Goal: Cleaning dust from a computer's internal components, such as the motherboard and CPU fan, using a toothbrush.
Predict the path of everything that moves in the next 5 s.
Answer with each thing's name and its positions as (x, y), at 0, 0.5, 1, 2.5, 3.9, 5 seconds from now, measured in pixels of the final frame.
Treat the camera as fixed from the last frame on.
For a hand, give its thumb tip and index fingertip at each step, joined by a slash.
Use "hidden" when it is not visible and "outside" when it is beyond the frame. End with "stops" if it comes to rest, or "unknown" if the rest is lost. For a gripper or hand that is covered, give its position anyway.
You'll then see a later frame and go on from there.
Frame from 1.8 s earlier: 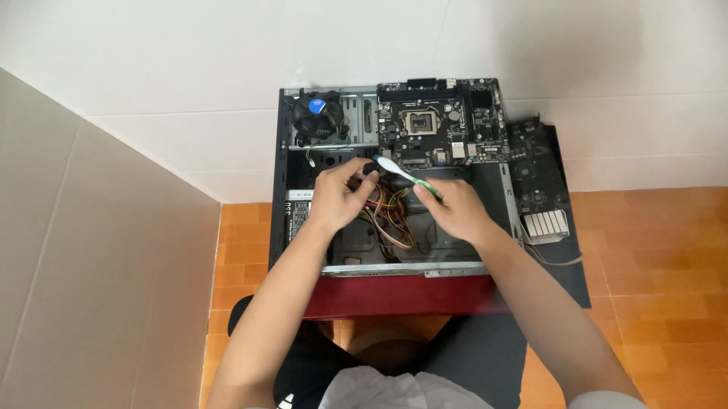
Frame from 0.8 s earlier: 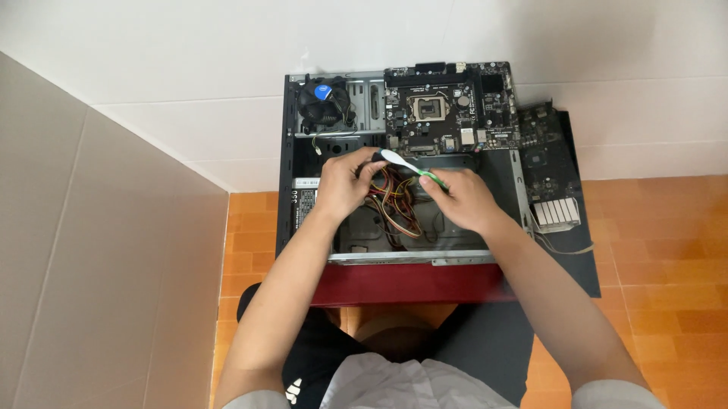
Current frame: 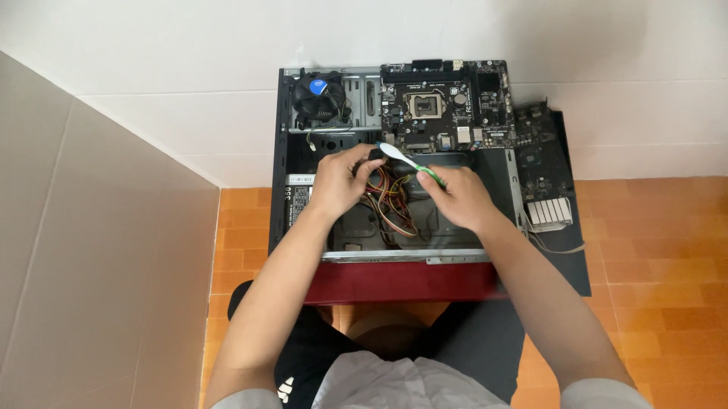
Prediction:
green and white toothbrush: (416, 166) (417, 165) (413, 168) (418, 164) (412, 176) (452, 141)
left hand: (374, 160)/(381, 154) (375, 160)/(381, 155) (375, 162)/(378, 158) (376, 160)/(380, 150) (398, 196)/(399, 186) (388, 172)/(382, 186)
right hand: (419, 176)/(444, 197) (424, 172)/(446, 197) (418, 176)/(443, 198) (423, 173)/(444, 195) (412, 191)/(414, 186) (442, 156)/(447, 157)

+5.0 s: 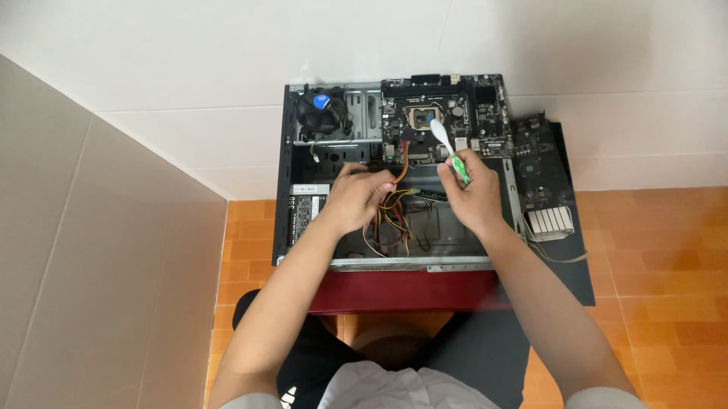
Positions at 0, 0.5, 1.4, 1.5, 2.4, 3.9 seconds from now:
green and white toothbrush: (452, 153) (414, 180) (421, 176) (429, 165) (417, 178) (423, 174)
left hand: (389, 184)/(383, 197) (377, 174)/(381, 182) (372, 174)/(374, 190) (372, 173)/(374, 190) (371, 167)/(384, 170) (374, 169)/(378, 182)
right hand: (441, 168)/(447, 169) (424, 186)/(440, 207) (427, 185)/(445, 208) (435, 177)/(445, 203) (424, 189)/(444, 209) (426, 183)/(442, 208)

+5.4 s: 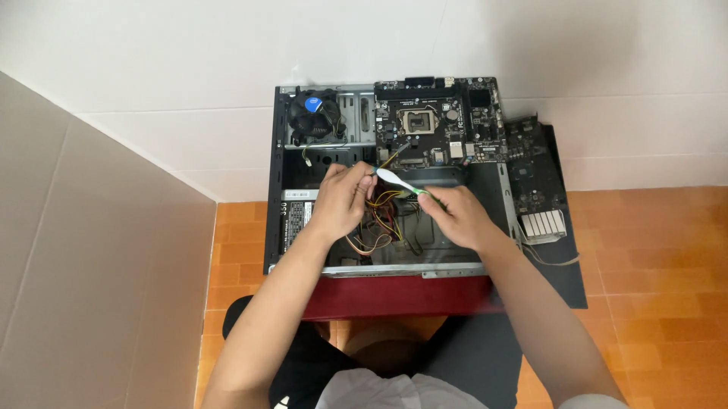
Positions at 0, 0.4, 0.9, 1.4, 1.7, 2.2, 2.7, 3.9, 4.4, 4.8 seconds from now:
green and white toothbrush: (413, 189) (420, 180) (413, 185) (413, 189) (415, 186) (424, 175) (428, 172) (411, 189) (413, 189) (419, 179)
left hand: (371, 175)/(373, 191) (370, 176)/(375, 190) (370, 175)/(376, 188) (370, 177)/(375, 190) (370, 177)/(375, 189) (370, 179)/(378, 188) (374, 177)/(380, 166) (376, 181)/(380, 192) (373, 180)/(377, 202) (373, 182)/(373, 204)
right hand: (420, 196)/(434, 217) (424, 188)/(443, 213) (420, 191)/(435, 215) (421, 195)/(441, 220) (423, 195)/(446, 220) (430, 187)/(437, 210) (434, 184)/(438, 207) (419, 197)/(433, 220) (420, 194)/(439, 219) (424, 190)/(447, 215)

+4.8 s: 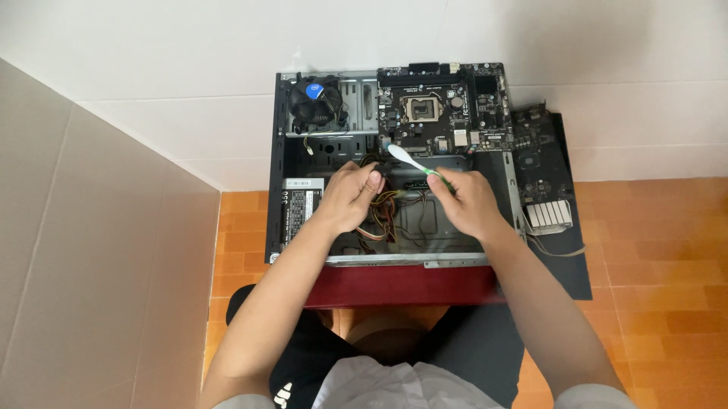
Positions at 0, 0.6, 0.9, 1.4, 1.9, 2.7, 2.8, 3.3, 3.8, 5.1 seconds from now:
left hand: (377, 171)/(377, 193) (380, 173)/(381, 189) (372, 168)/(383, 181) (371, 166)/(388, 160) (385, 172)/(378, 164) (385, 170)/(378, 163) (385, 170)/(380, 161) (378, 166)/(376, 152) (366, 161)/(383, 157) (367, 161)/(377, 175)
right hand: (429, 179)/(452, 205) (426, 185)/(451, 209) (426, 186)/(443, 211) (427, 179)/(448, 207) (429, 180)/(454, 206) (427, 182)/(453, 208) (427, 182)/(453, 208) (425, 181)/(450, 208) (424, 185)/(444, 210) (422, 185)/(437, 208)

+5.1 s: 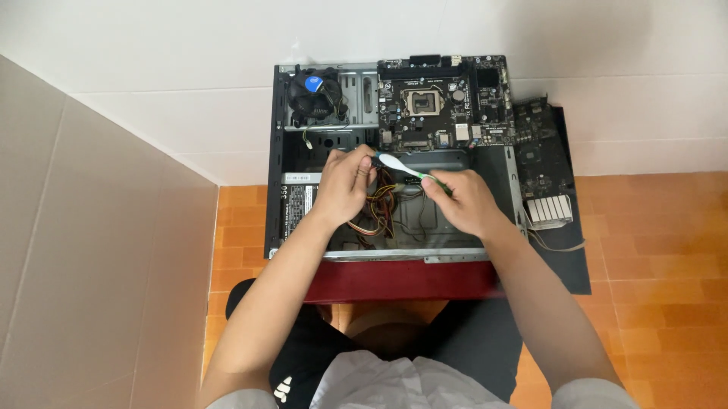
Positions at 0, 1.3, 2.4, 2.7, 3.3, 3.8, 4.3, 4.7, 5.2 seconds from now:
green and white toothbrush: (416, 174) (407, 173) (479, 70) (445, 83) (449, 104) (440, 163) (440, 174) (423, 188) (428, 187)
bundle of multicolored power cables with connectors: (380, 199) (374, 213) (374, 115) (374, 113) (371, 267) stops
small green circuit board with ports: hidden hidden hidden hidden (429, 140) (411, 177) (411, 189) (397, 175) (384, 171)
left hand: (367, 156)/(377, 170) (400, 182)/(386, 194) (432, 138)/(431, 132) (432, 107)/(425, 107) (421, 150)/(431, 118) (409, 193)/(418, 171) (410, 203)/(417, 188) (403, 187)/(400, 174) (392, 176)/(390, 168)
right hand: (423, 180)/(437, 204) (414, 192)/(416, 188) (463, 97)/(468, 92) (441, 102)/(440, 95) (439, 127)/(453, 131) (431, 186)/(434, 184) (431, 197)/(433, 196) (433, 196)/(435, 217) (436, 196)/(446, 219)

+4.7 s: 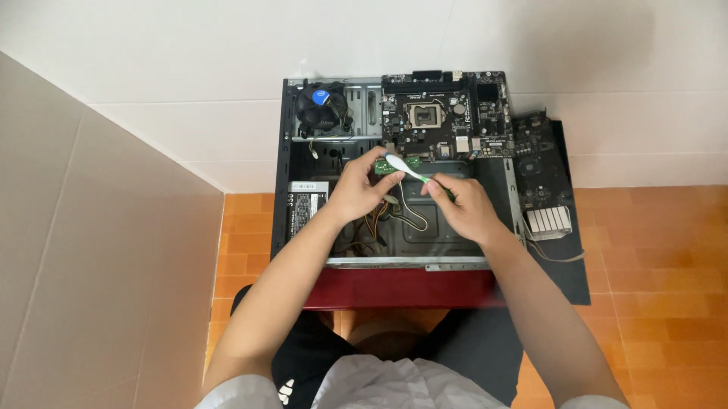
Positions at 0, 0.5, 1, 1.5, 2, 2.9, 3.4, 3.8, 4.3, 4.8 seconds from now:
small green circuit board with ports: (395, 165) (382, 161) (383, 163) (386, 165) (384, 164) (386, 169) (385, 168) (384, 163) stops
left hand: (401, 176)/(398, 164) (390, 166)/(389, 159) (391, 167)/(391, 159) (395, 172)/(392, 161) (393, 170)/(395, 159) (391, 175)/(389, 172) (395, 173)/(393, 166) (395, 170)/(387, 160) (390, 165)/(384, 168) (381, 155)/(386, 166)

